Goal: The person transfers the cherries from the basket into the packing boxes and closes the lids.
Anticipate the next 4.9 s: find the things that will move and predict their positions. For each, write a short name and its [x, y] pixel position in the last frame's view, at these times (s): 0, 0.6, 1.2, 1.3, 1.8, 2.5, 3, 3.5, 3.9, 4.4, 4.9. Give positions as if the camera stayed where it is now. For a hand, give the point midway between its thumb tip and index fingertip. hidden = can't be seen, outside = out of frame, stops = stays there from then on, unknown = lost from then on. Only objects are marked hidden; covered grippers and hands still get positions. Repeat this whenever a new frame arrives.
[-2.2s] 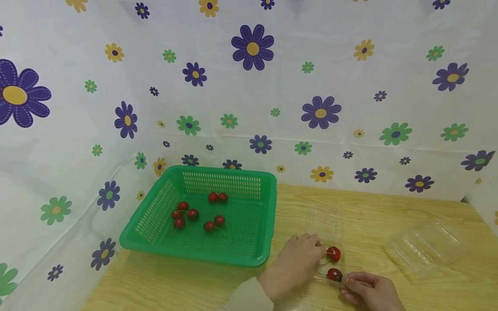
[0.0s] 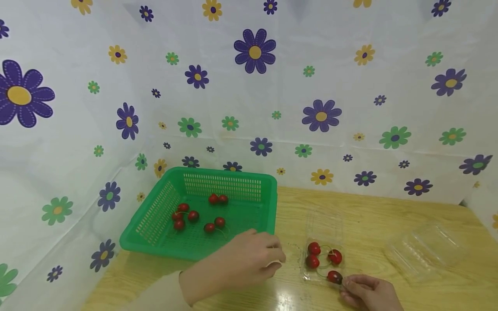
left hand: [271, 258] [243, 227] [220, 206] [216, 203] [201, 196] [189, 211] [188, 214] [187, 214] [185, 215] [181, 213] [179, 212]

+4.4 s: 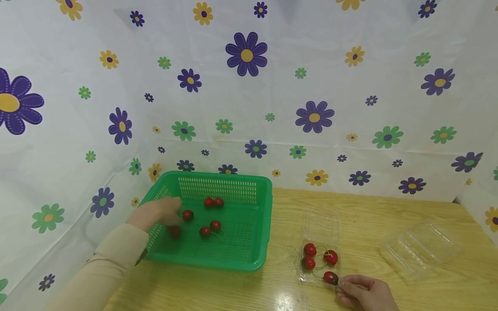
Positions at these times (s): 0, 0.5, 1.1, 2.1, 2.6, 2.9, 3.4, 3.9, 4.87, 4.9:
pair of red cherries: [184, 214] [183, 226] [184, 230] [187, 231] [189, 226] [191, 225] [203, 230] [214, 231] [232, 228] [233, 229]
left hand: [176, 217] [174, 216] [179, 214] [180, 220] [184, 216] [188, 215] [196, 219] [204, 219] [217, 222] [217, 222]

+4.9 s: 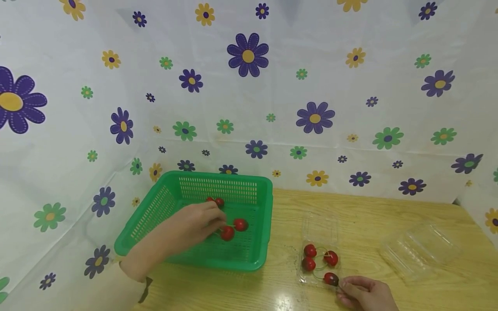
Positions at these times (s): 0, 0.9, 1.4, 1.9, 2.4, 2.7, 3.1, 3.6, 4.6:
pair of red cherries: [233, 229] [250, 235] [258, 234] [276, 239] [289, 253] [302, 262] [311, 266] [322, 273] [323, 267]
left hand: [218, 222] [232, 228] [240, 228] [257, 233] [272, 244] [284, 253] [295, 257] [307, 261] [306, 253]

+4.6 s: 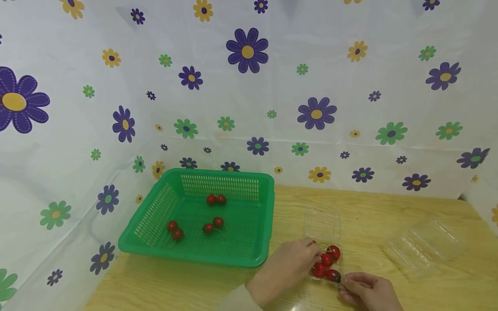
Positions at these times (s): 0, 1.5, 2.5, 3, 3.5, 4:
clear plastic clamshell box: [323, 246] [327, 248] [335, 249] stops
left hand: [307, 251] [299, 269] [307, 265] stops
right hand: [328, 271] [337, 273] [345, 234] [338, 211] [337, 214] [336, 207]

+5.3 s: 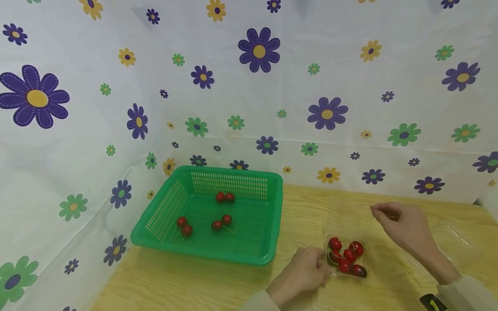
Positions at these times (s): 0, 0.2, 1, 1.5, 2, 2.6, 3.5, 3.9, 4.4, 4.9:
right hand: [356, 206] [356, 210] [359, 219] [357, 228] [356, 237] [354, 245] [350, 256] [350, 257] [349, 256] [353, 259]

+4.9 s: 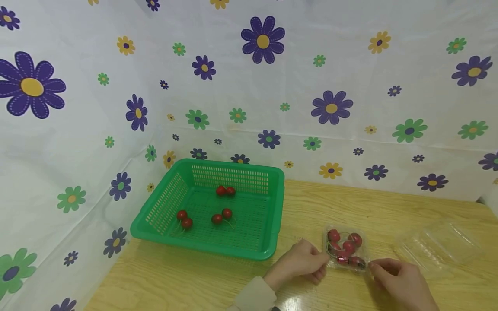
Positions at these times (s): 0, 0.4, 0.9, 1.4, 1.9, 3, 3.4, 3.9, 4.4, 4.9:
right hand: [354, 255] [355, 260] [352, 265] stops

